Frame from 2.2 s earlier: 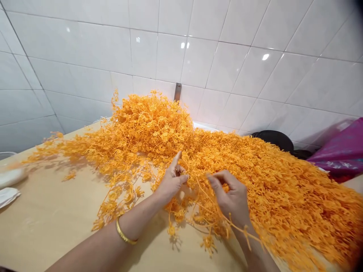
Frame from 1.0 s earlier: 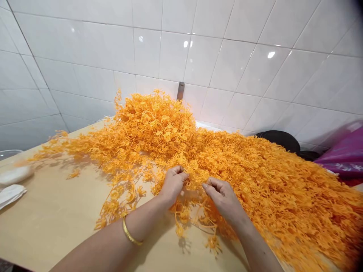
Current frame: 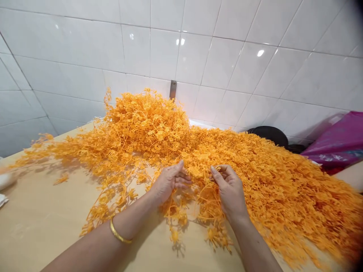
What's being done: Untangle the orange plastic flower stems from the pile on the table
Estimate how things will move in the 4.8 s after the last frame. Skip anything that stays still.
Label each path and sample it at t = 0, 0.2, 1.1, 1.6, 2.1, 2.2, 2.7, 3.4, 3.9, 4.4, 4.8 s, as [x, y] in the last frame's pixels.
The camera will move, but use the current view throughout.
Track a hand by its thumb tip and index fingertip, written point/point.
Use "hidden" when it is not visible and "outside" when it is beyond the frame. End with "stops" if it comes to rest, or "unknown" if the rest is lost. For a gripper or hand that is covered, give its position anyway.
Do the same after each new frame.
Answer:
orange plastic flower stem: [197, 199] [196, 204] [197, 198] [190, 207] [191, 207] [188, 205] [190, 204] [193, 209] [191, 206] stops
left hand: [185, 164]/[189, 176] [201, 185]/[196, 198] [189, 179]/[184, 178] [190, 178]/[191, 176] [192, 178]/[189, 181] [193, 178]/[186, 181] [189, 181]/[184, 178] [195, 187]/[192, 190] [193, 180]/[192, 181] [193, 180]/[192, 175] [193, 177]/[190, 182]
right hand: [211, 169]/[212, 173] [209, 170]/[207, 169] [213, 168]/[214, 171] [193, 179]/[185, 171] [199, 175]/[196, 172] [205, 172]/[204, 172] [209, 171]/[208, 167] [203, 173]/[201, 173] [199, 176]/[200, 181] [196, 178]/[196, 179] [204, 173]/[204, 182]

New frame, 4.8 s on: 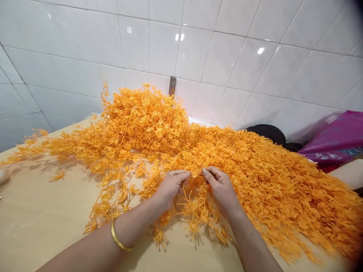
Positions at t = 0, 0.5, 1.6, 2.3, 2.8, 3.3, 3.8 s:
orange plastic flower stem: [191, 202] [187, 204] [187, 205] [192, 202] [193, 203] [193, 205] [195, 167]
left hand: [192, 174]/[189, 179] [191, 178]/[187, 175] [193, 181]/[193, 180] [190, 177]/[187, 177] [192, 183]/[192, 184] [191, 185]/[190, 191] [190, 136]/[186, 141]
right hand: [204, 170]/[204, 179] [200, 175]/[199, 178] [197, 179]/[197, 186] [215, 165]/[211, 164] [208, 168]/[211, 178] [256, 160]/[252, 165] [223, 128]/[216, 135]

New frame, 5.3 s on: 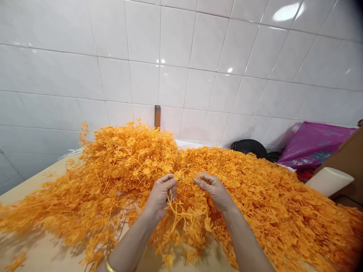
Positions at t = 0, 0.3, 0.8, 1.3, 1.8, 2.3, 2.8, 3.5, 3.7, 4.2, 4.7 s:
orange plastic flower stem: [184, 213] [190, 219] [191, 225] [188, 223] [187, 222] [192, 225] [191, 225] [193, 229] [195, 228] [185, 220] [191, 223]
left hand: [179, 179]/[173, 181] [189, 189]/[187, 193] [193, 198]/[191, 205] [188, 190]/[180, 191] [184, 187]/[176, 191] [193, 199]/[190, 207] [189, 202]/[186, 212] [192, 209]/[186, 217] [195, 206]/[191, 216] [184, 183]/[187, 183] [192, 193]/[198, 194]
right hand: [195, 181]/[194, 185] [210, 169]/[210, 179] [234, 166]/[232, 169] [205, 175]/[199, 184] [204, 179]/[204, 184] [207, 173]/[208, 179] [216, 171]/[219, 178] [220, 170]/[222, 176] [228, 171]/[229, 175] [202, 187]/[202, 182] [205, 178]/[201, 177]

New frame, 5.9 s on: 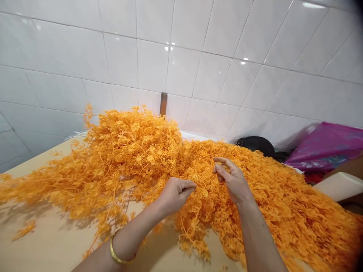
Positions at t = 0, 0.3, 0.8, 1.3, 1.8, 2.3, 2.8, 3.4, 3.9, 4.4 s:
orange plastic flower stem: [193, 216] [194, 220] [189, 213] [191, 206] [188, 210] [189, 210] [196, 211] [200, 210] [206, 214] [183, 202]
left hand: [197, 189]/[202, 198] [198, 192]/[196, 206] [189, 177]/[189, 184] [186, 173]/[185, 179] [186, 175]/[184, 181] [184, 171]/[185, 176] [195, 186]/[196, 196] [182, 166]/[179, 178] [201, 186]/[202, 182] [176, 163]/[175, 165]
right hand: [216, 164]/[213, 161] [195, 179]/[195, 186] [234, 160]/[233, 162] [184, 180]/[186, 183] [231, 161]/[230, 167] [204, 172]/[206, 182] [200, 168]/[197, 172] [224, 160]/[221, 162] [215, 163]/[212, 165] [220, 161]/[216, 164]

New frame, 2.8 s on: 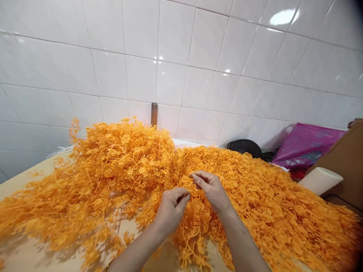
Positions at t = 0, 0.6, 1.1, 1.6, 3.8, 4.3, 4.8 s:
orange plastic flower stem: [192, 222] [195, 221] [201, 224] [178, 214] [178, 216] [174, 214] [176, 204]
left hand: [190, 195]/[191, 206] [174, 176]/[172, 189] [194, 195]/[195, 190] [169, 174]/[168, 175] [169, 174]/[167, 176] [167, 170]/[168, 174] [167, 168]/[176, 171]
right hand: [193, 176]/[190, 180] [214, 167]/[213, 168] [206, 170]/[203, 173] [211, 168]/[207, 170] unknown

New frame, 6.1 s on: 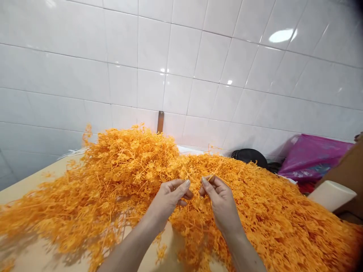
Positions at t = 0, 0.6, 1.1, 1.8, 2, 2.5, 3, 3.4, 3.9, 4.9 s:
orange plastic flower stem: [193, 202] [172, 220] [188, 234] [175, 236] [170, 238] [171, 239] [169, 239] [165, 239] [169, 240] [171, 228]
left hand: [190, 183]/[194, 191] [182, 182]/[182, 185] [192, 192]/[188, 198] [196, 195]/[195, 203] [197, 199]/[195, 210] [198, 201]/[199, 213] [199, 200]/[195, 212] [196, 198]/[193, 211] [198, 202]/[198, 213] [194, 194]/[192, 198]
right hand: [203, 179]/[203, 188] [196, 185]/[191, 179] [216, 174]/[215, 181] [197, 185]/[201, 193] [224, 172]/[227, 181] [202, 183]/[198, 189] [206, 176]/[210, 186] [228, 172]/[231, 183] [203, 180]/[199, 182] [195, 182]/[195, 185]

